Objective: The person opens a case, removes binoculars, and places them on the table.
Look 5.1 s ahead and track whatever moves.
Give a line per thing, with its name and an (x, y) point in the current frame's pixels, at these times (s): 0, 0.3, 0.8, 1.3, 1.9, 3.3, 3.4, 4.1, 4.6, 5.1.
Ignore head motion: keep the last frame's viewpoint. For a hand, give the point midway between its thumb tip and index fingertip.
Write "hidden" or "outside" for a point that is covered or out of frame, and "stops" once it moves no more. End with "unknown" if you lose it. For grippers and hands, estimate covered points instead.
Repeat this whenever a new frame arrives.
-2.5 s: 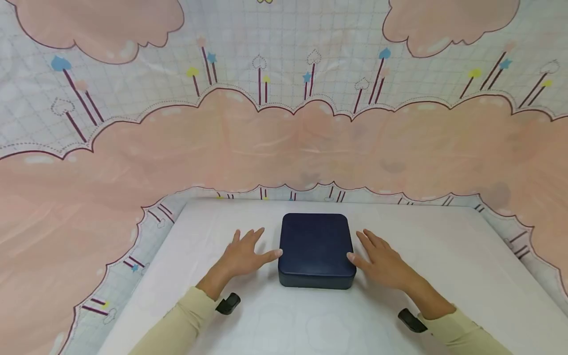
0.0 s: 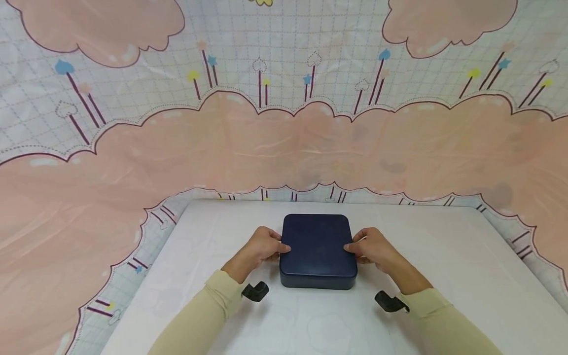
dark blue square lid: (318, 245) (317, 245) (318, 244) (318, 237) (313, 233) (286, 223) (283, 222) (271, 220) (259, 222) (246, 226)
left hand: (280, 245) (280, 245) (281, 248) (280, 238) (274, 234) (248, 224) (246, 224) (232, 222) (222, 224) (208, 227)
right hand: (343, 246) (342, 247) (343, 247) (344, 240) (339, 235) (317, 225) (315, 225) (301, 224) (289, 227) (276, 230)

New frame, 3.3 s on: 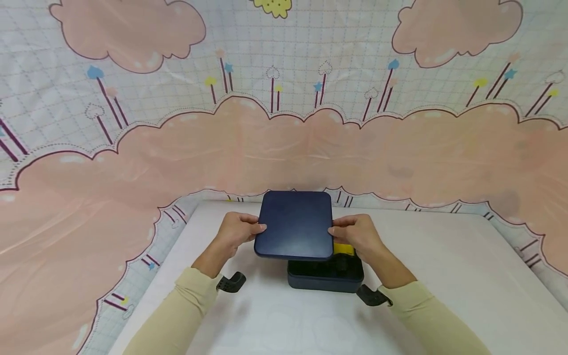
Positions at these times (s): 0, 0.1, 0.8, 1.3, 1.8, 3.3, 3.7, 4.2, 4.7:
dark blue square lid: (295, 224) (292, 223) (280, 221) (268, 223) (256, 226) (230, 237) (227, 240) (224, 243) (224, 245)
left hand: (257, 224) (255, 224) (242, 222) (232, 223) (219, 226) (194, 239) (192, 241) (189, 244) (190, 246)
right hand: (325, 227) (323, 227) (309, 226) (297, 228) (285, 231) (256, 244) (253, 246) (250, 251) (249, 254)

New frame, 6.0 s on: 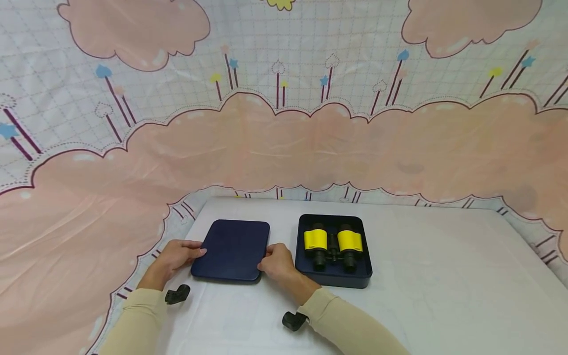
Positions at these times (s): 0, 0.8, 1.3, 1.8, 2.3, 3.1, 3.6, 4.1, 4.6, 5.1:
left hand: (198, 249) (194, 249) (210, 243) (230, 239) (253, 236) (275, 237) (283, 239) (292, 244) (295, 249) (294, 251)
right hand: (256, 258) (254, 257) (257, 252) (275, 244) (293, 242) (317, 238) (325, 237) (329, 235) (321, 243) (321, 247)

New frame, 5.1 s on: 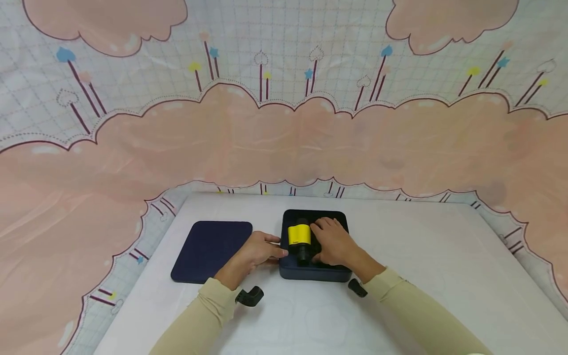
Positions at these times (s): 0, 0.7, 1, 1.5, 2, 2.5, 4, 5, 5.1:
yellow and black binoculars: (316, 239) (316, 238) (315, 238) (316, 238) (316, 237) (317, 236) (320, 230) (334, 226) (336, 225)
right hand: (305, 243) (306, 244) (306, 243) (306, 244) (306, 243) (306, 242) (309, 233) (324, 229) (326, 228)

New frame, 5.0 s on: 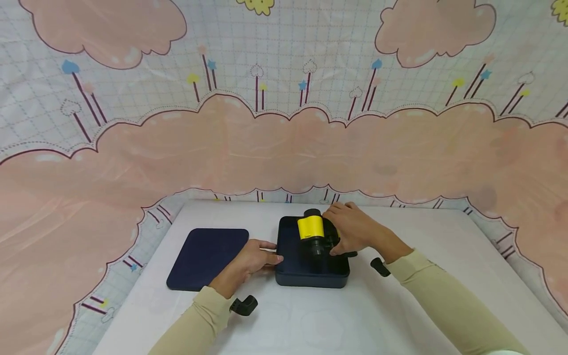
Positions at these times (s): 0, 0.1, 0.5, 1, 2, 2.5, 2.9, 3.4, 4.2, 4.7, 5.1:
yellow and black binoculars: (329, 232) (331, 230) (337, 228) (351, 227) (372, 231) (380, 233) (386, 236) (390, 238) (395, 244) stops
right hand: (319, 235) (321, 234) (328, 231) (340, 230) (362, 233) (370, 236) (376, 238) (380, 242) (385, 247) stops

